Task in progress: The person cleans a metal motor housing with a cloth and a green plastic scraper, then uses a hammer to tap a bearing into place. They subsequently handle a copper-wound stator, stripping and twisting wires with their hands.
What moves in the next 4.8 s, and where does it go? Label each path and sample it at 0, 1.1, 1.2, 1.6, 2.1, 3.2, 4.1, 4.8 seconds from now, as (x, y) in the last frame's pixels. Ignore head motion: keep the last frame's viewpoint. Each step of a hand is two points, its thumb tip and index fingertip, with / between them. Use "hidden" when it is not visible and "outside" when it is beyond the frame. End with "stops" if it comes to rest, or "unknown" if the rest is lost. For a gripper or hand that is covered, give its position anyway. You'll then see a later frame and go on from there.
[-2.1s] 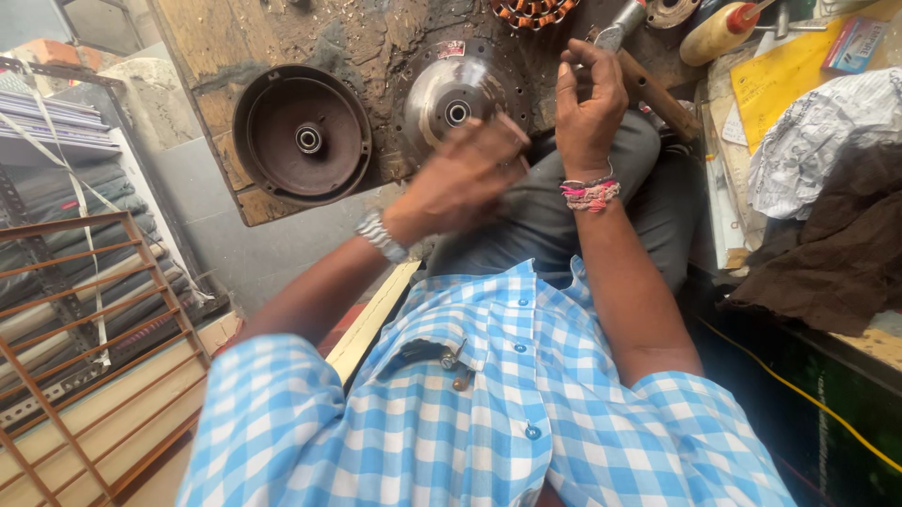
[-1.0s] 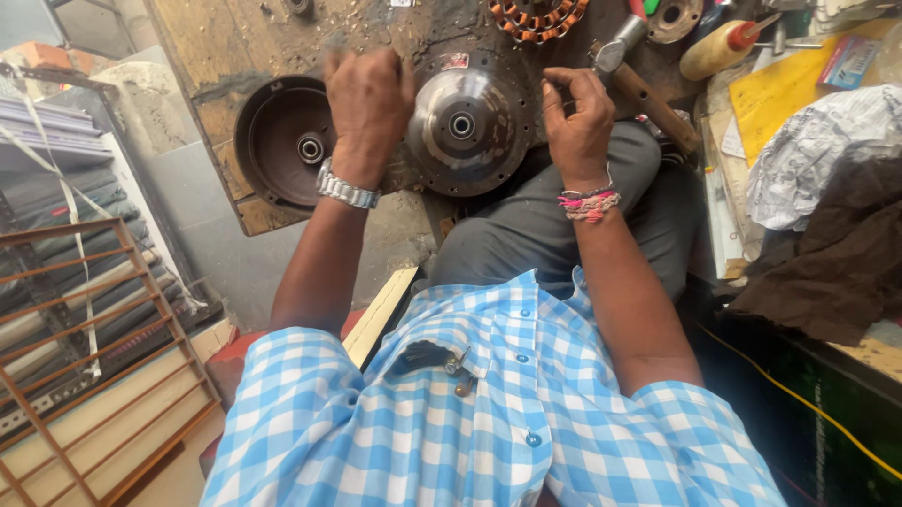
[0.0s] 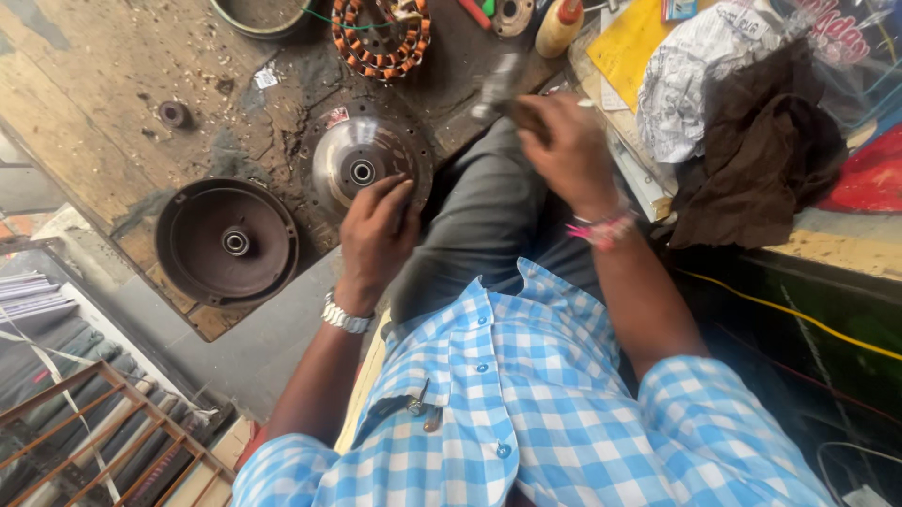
domed metal motor cover with bearing: (366, 166) (329, 193) (308, 191) (240, 211) (242, 196) stops
wooden-handled ball-peen hammer: (523, 114) (625, 105) stops
copper-wound stator with lead wires: (381, 32) (381, 32) (381, 32) (381, 32) (371, 54) (392, 105) stops
left hand: (414, 203)/(408, 181) (302, 246)/(297, 238) (267, 239)/(262, 232) (188, 237)/(160, 220) (365, 38)/(351, 27) (377, 137)/(369, 107) (426, 219)/(431, 205) (427, 232)/(432, 218)
right hand: (527, 132)/(531, 99) (400, 165)/(398, 131) (400, 166)/(399, 131) (402, 162)/(397, 132) (431, 113)/(431, 87) (444, 123)/(442, 112) (646, 361)/(649, 346) (631, 369)/(639, 363)

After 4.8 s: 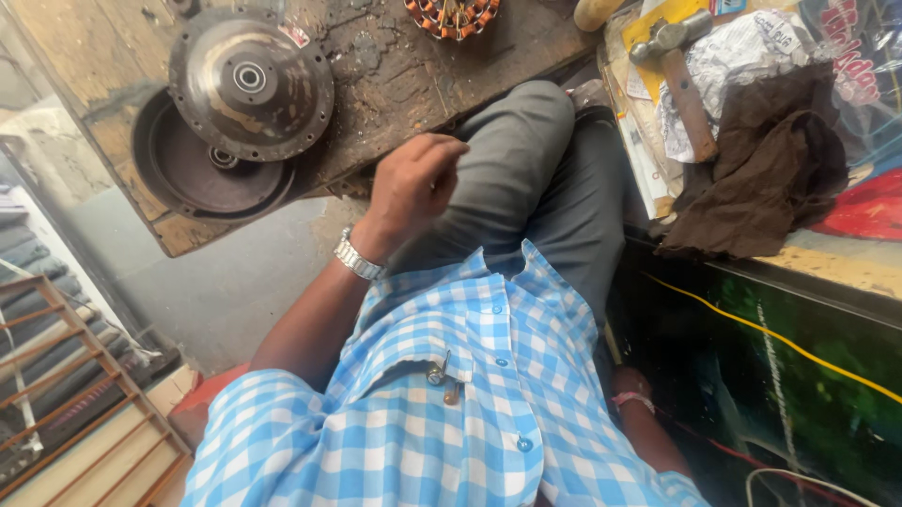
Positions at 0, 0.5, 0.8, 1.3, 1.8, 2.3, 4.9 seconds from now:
thin taped test probe with lead: hidden hidden hidden hidden hidden (633, 285) (531, 90)
thick taped test probe with lead: hidden hidden hidden hidden hidden (644, 290) (541, 89)
left hand: (450, 163)/(461, 148) (446, 168)/(457, 154) (449, 169)/(460, 156) (447, 167)/(458, 153) (461, 181)/(472, 166) (647, 274)/(653, 282) outside
right hand: (600, 371)/(608, 367) (599, 342)/(601, 342) (595, 347)/(599, 350) (592, 349)/(598, 356) (592, 343)/(598, 352) (676, 376)/(674, 349) unknown

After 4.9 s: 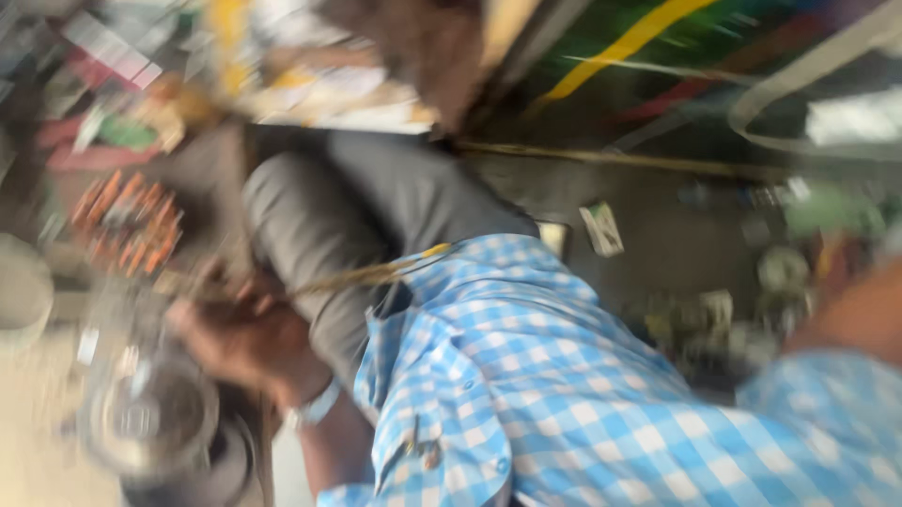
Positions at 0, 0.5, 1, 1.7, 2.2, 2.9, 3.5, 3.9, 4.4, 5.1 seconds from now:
thin taped test probe with lead: (268, 294) (284, 299) (305, 326) (247, 324) (227, 307) stops
thick taped test probe with lead: (271, 286) (290, 290) (302, 318) (274, 211) (258, 236) (253, 243) (259, 243) (218, 248) (223, 247) (212, 261)
left hand: (171, 315)/(191, 281) (283, 270)/(286, 249) (322, 301)/(315, 281) (264, 308)/(275, 288) (240, 288)/(255, 270) stops

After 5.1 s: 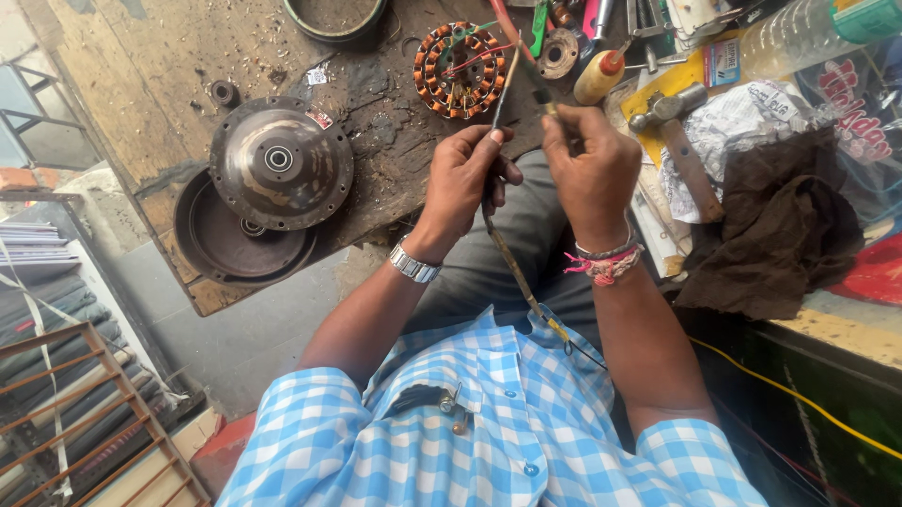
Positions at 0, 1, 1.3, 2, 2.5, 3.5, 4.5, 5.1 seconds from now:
thin taped test probe with lead: (492, 144) (494, 150) (536, 177) (309, 256) (600, 203) (795, 255) stops
thick taped test probe with lead: (555, 118) (542, 130) (552, 161) (330, 250) (616, 201) (851, 317) (802, 232) (781, 239)
left hand: (496, 131)/(512, 134) (505, 140)/(521, 142) (528, 184)/(541, 167) (283, 255)/(293, 243) (581, 192)/(589, 189) (503, 134)/(500, 122) (458, 108)/(437, 73) (484, 95)/(483, 79)
right hand: (547, 117)/(560, 110) (537, 134)/(548, 130) (543, 185)/(550, 177) unknown

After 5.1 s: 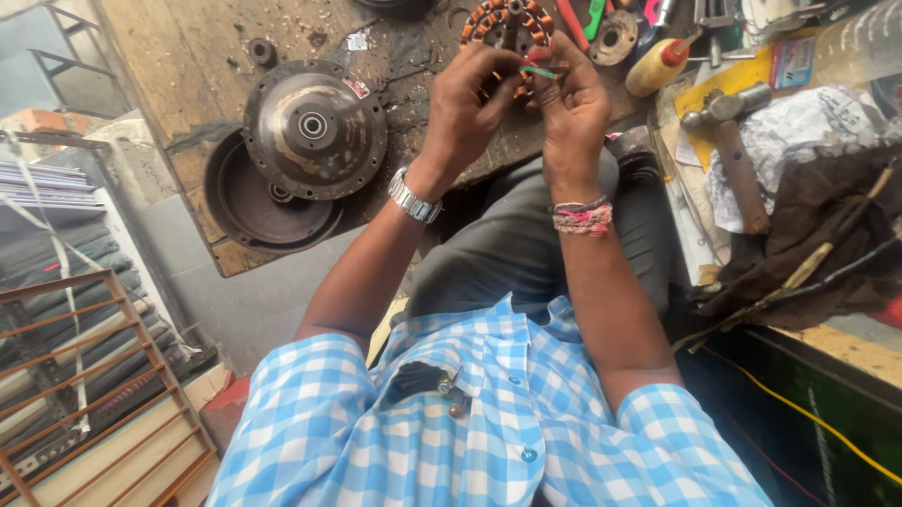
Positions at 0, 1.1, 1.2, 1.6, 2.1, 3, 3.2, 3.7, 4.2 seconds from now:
left hand: (514, 79)/(515, 61) (494, 101)/(499, 92) (494, 102)/(498, 98) stops
right hand: (536, 74)/(551, 39) (501, 107)/(505, 96) (501, 109)/(504, 96) (507, 107)/(512, 97) (502, 113)/(508, 105) (505, 106)/(506, 103) stops

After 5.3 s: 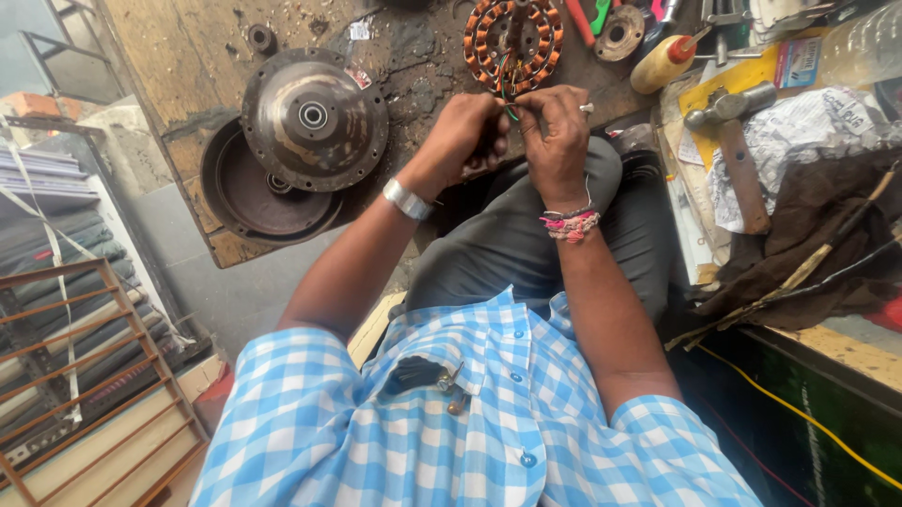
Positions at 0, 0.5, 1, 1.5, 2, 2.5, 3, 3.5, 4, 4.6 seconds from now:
left hand: (493, 96)/(497, 116) (506, 111)/(499, 105) (504, 116)/(506, 102) (505, 100)/(503, 90) (511, 106)/(505, 100) (519, 29)/outside (531, 15)/outside (516, 32)/(503, 15) (523, 87)/(527, 60) (504, 63)/(504, 44)
right hand: (516, 105)/(520, 102) (517, 104)/(522, 100) (525, 103)/(530, 100) (528, 98)/(536, 96) (523, 103)/(528, 94) (544, 96)/(551, 88) (581, 90)/(584, 86) (556, 66)/(558, 59) (532, 77)/(535, 69) (522, 75)/(531, 63)

